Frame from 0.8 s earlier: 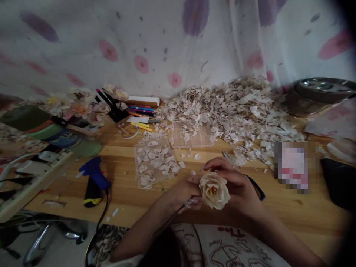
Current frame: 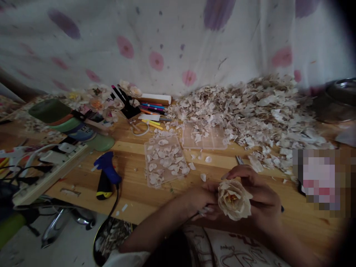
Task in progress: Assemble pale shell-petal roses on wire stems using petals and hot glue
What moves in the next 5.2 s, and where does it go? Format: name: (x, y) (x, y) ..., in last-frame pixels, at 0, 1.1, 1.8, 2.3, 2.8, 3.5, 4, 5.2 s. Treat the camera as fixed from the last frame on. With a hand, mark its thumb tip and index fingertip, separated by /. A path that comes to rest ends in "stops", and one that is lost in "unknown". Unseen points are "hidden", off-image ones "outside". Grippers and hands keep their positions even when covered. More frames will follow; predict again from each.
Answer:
pale shell-petal rose on wire stem: (234, 199) (229, 193) (230, 190) (213, 177) (215, 161) (217, 168) stops
left hand: (230, 203)/(226, 205) (234, 195)/(221, 199) (234, 194)/(220, 192) (225, 181)/(213, 185) (215, 169)/(208, 176) (219, 190)/(234, 183) (219, 220)/(237, 235) (233, 247)/(254, 254)
right hand: (234, 196)/(229, 202) (235, 190)/(230, 192) (233, 187)/(227, 181) (243, 185)/(241, 181) (257, 177)/(246, 173) (329, 228)/(249, 200) unknown

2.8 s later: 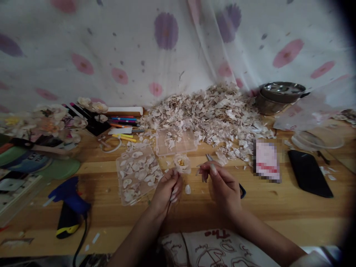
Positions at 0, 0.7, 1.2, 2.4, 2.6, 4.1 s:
pale shell-petal rose on wire stem: (182, 164) (186, 172) stops
left hand: (182, 171)/(178, 179) (177, 190)/(186, 181) (176, 218)/(191, 227) (188, 239)/(202, 238) (190, 236)/(202, 237) (176, 208)/(173, 213)
right hand: (211, 170)/(201, 169) (245, 198)/(198, 193) unknown

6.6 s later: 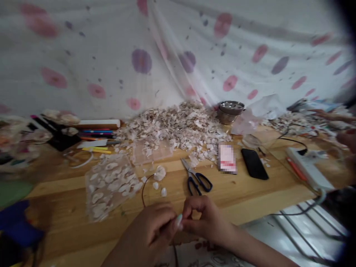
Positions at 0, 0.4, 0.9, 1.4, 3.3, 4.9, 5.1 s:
pale shell-petal rose on wire stem: (160, 174) (160, 174) (160, 174) (160, 174) (155, 172) (167, 206) (169, 208)
right hand: (175, 236)/(184, 229) outside/(192, 258) (183, 251)/(199, 257) (178, 234)/(198, 254) (170, 242)/(171, 251) (161, 210)/(161, 203) (162, 214)/(168, 207)

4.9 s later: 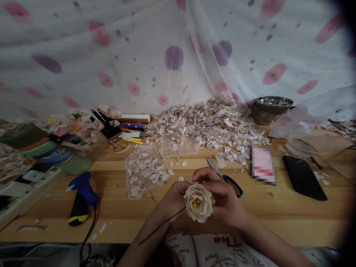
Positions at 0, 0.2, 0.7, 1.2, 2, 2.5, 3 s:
pale shell-petal rose on wire stem: (198, 202) (198, 204) (202, 210) (225, 171) (193, 228) outside outside
right hand: (193, 205)/(193, 198) (194, 209)/(200, 204) (194, 214)/(199, 207) (213, 178)/(214, 176) (187, 223)/(181, 225) (101, 219)/(107, 230) (80, 187)/(88, 180)

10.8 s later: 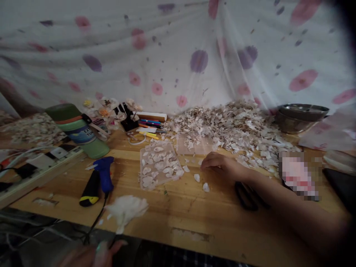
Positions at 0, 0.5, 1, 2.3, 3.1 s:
pale shell-petal rose on wire stem: hidden hidden (174, 197) (193, 196) (192, 197)
small white shell petal: (197, 178) (198, 178) (195, 178) (200, 200) (203, 190)
right hand: (207, 166)/(201, 170) (201, 176)/(197, 179) (201, 177)/(194, 175) (202, 198)/(202, 196) (200, 190)/(201, 191)

